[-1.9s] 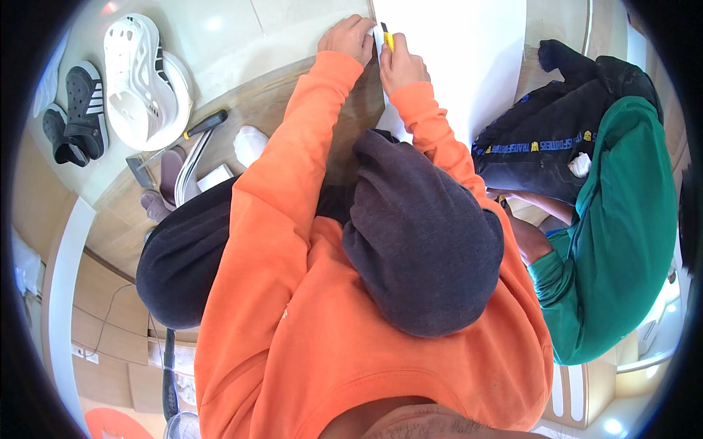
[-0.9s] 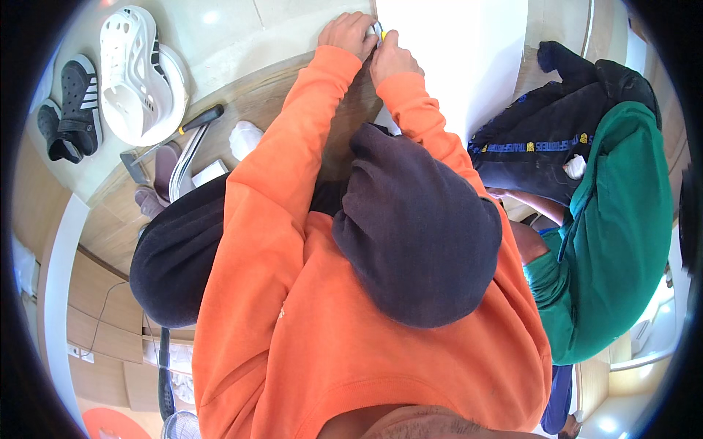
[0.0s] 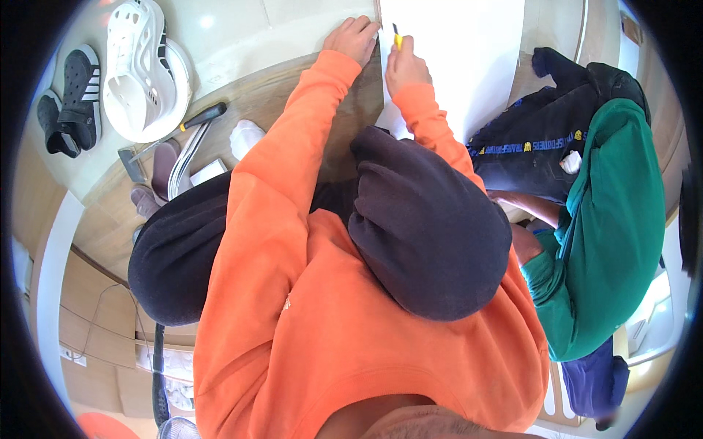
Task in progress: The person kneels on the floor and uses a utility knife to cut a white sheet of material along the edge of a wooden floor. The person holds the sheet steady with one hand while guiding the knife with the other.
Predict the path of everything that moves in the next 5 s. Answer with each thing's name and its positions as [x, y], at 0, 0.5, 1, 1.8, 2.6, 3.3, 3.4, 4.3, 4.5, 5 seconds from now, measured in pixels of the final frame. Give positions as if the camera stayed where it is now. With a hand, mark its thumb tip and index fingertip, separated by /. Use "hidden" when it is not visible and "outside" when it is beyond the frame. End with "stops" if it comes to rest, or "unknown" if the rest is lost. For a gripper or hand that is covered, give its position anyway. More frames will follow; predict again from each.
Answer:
yellow utility knife: [398, 40] [395, 43] [388, 42] [388, 42] [392, 44] [389, 48] [390, 48] [404, 53] [398, 55] [386, 50]
left hand: [370, 36]/[375, 25] [368, 35]/[377, 30] [368, 38]/[378, 31] [369, 43]/[379, 34] [374, 45]/[380, 37] [371, 54]/[374, 48] [372, 55]/[373, 49] [367, 53]/[374, 39] [367, 49]/[375, 40] [365, 54]/[363, 46]
right hand: [391, 49]/[400, 48] [392, 53]/[400, 53] [385, 53]/[394, 50] [384, 55]/[393, 52] [389, 53]/[398, 53] [385, 56]/[394, 56] [386, 58]/[395, 57] [400, 61]/[408, 62] [395, 62]/[402, 63] [384, 61]/[393, 61]

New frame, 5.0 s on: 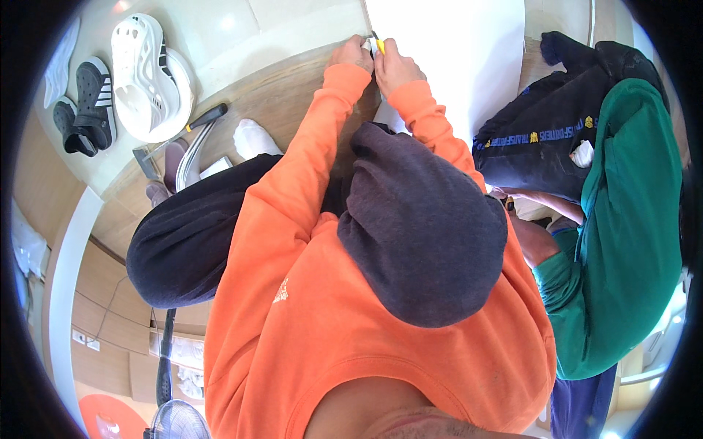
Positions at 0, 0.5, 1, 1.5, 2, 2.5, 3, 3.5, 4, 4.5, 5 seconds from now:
yellow utility knife: [379, 44] [382, 44] [384, 40] [387, 44] [388, 48] [384, 44] [383, 47] [391, 54] [391, 61] [400, 55] [439, 77]
thin white trimmed strip: [372, 46] [375, 47] [379, 45] [381, 48] [383, 48] [377, 51] [376, 54] [383, 58] [381, 69] stops
left hand: [361, 49]/[360, 42] [367, 52]/[366, 49] [371, 54]/[372, 50] [373, 52]/[375, 48] [373, 53]/[376, 51] [373, 65]/[373, 62] [371, 72]/[374, 68] [376, 73]/[379, 70] [373, 85]/[377, 79] [373, 85]/[373, 79] [334, 75]/[350, 51]
right hand: [377, 55]/[387, 54] [381, 55]/[391, 54] [382, 52]/[393, 51] [384, 55]/[395, 53] [384, 57]/[396, 58] [380, 52]/[391, 52] [380, 57]/[391, 54] [386, 64]/[397, 62] [387, 69]/[399, 68] [394, 62]/[404, 62] [434, 81]/[439, 85]

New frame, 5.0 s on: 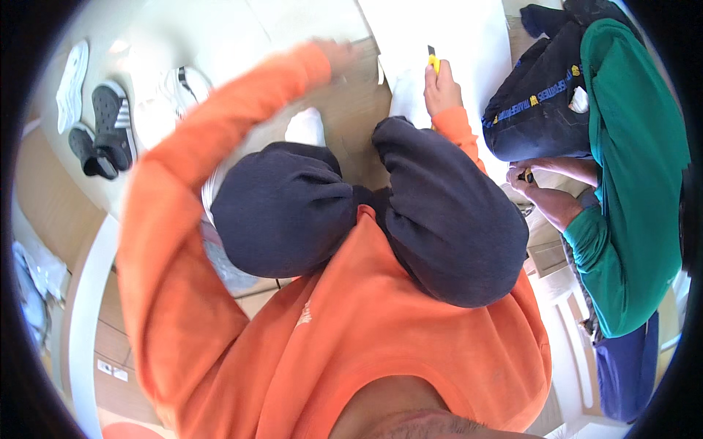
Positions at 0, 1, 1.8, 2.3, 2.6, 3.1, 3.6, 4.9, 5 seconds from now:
yellow utility knife: [434, 61] [389, 68] [381, 63] [381, 65] [383, 66] [383, 63] [386, 67] [390, 74] [389, 75]
left hand: [339, 79]/[349, 56] [360, 84]/[361, 70] [369, 82]/[363, 79] [370, 87]/[365, 87] [373, 88]/[368, 88] [372, 89]/[369, 89] [375, 95]/[372, 95] [387, 112]/[382, 112] [384, 107]/[379, 110]
right hand: [430, 66]/[436, 70] [389, 75]/[397, 76] [381, 71]/[389, 74] [382, 79]/[391, 77] [384, 78]/[391, 76] [382, 76]/[391, 73] [385, 80]/[394, 77] [391, 88]/[399, 86] [388, 87]/[397, 86]

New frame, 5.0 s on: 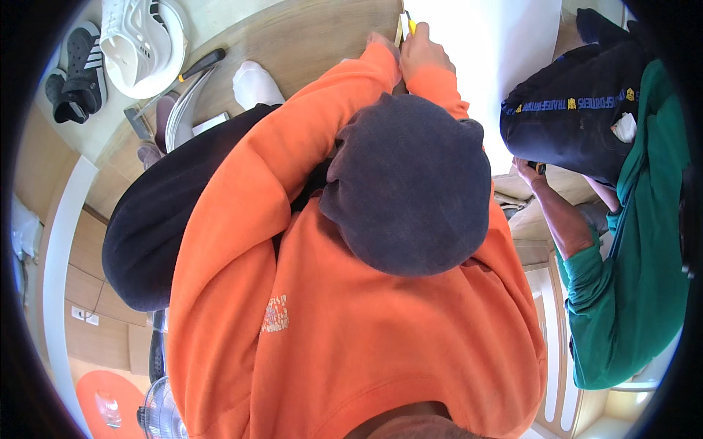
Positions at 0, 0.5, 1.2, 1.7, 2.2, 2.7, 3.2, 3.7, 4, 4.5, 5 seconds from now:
yellow utility knife: [412, 25] [417, 18] [417, 15] [422, 20] [420, 14] [418, 12] [420, 21] [420, 18] [416, 21] [413, 30] [409, 39]
thin white trimmed strip: [400, 31] [404, 30] [414, 28] [414, 29] [414, 27] [410, 29] [407, 25] [409, 23] [406, 25] [400, 31] [397, 36]
left hand: [396, 61]/[389, 62] [395, 64]/[392, 62] [402, 55]/[396, 55] [406, 63]/[400, 66] [407, 62]/[402, 62] [401, 66]/[398, 62] [399, 47]/[396, 47] [400, 42]/[396, 44] [398, 48]/[395, 50] [387, 50]/[384, 48] [391, 53]/[386, 50]
right hand: [408, 38]/[418, 39] [413, 29]/[424, 28] [415, 27]/[425, 27] [417, 29]/[428, 31] [417, 25]/[427, 26] [416, 23]/[426, 24] [416, 31]/[428, 32] [416, 29]/[427, 29] [414, 32]/[425, 33] [410, 41]/[420, 41] [405, 51]/[415, 49]

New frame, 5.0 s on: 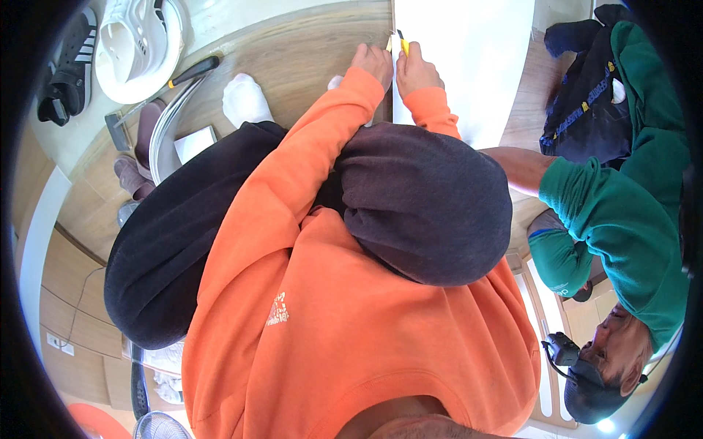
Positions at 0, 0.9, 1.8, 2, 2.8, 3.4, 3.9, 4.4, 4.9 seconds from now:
yellow utility knife: [403, 45] [397, 40] [418, 55] [421, 52] [412, 52] [407, 48] [406, 48] stops
thin white trimmed strip: [389, 45] [385, 41] [345, 32] [368, 13] hidden hidden hidden hidden hidden
left hand: [383, 63]/[378, 61] [377, 63]/[371, 62] [353, 59]/[345, 54] [360, 30]/[356, 27] [385, 39]/[385, 37] [389, 41]/[388, 38] [386, 42]/[382, 44] [382, 41]/[378, 43] [389, 31]/[390, 35]
right hand: [400, 56]/[410, 55] [397, 51]/[405, 52] [415, 64]/[422, 66] [417, 62]/[424, 64] [409, 59]/[417, 62] [406, 60]/[413, 61] [404, 58]/[411, 60] stops

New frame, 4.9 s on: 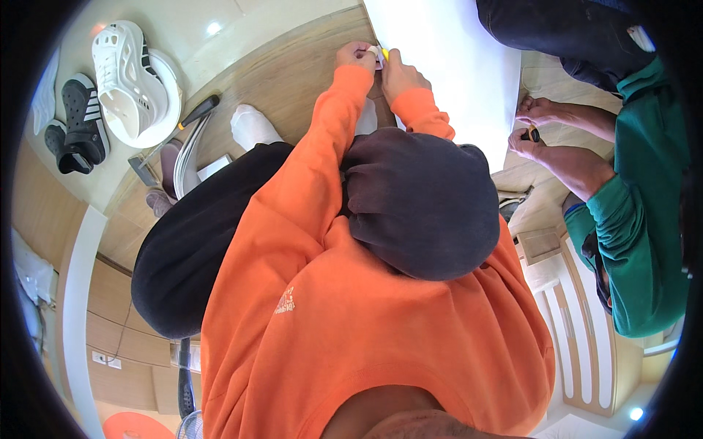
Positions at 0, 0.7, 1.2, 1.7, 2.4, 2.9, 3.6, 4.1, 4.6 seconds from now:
yellow utility knife: [386, 54] [388, 60] [387, 59] [388, 56] [389, 53] [404, 65] stops
left hand: [371, 43]/[373, 45] [373, 47]/[372, 51] [373, 48]/[371, 58] [375, 48]/[372, 58] [366, 57]/[373, 44] [371, 58]/[380, 48] [373, 54]/[377, 44] [378, 49]/[380, 44] [379, 47]/[375, 46]
right hand: [386, 68]/[395, 64] [387, 72]/[397, 70] [389, 74]/[396, 71] [389, 72]/[396, 68] [390, 65]/[401, 65] [400, 75]/[409, 77] [399, 68]/[409, 69] stops

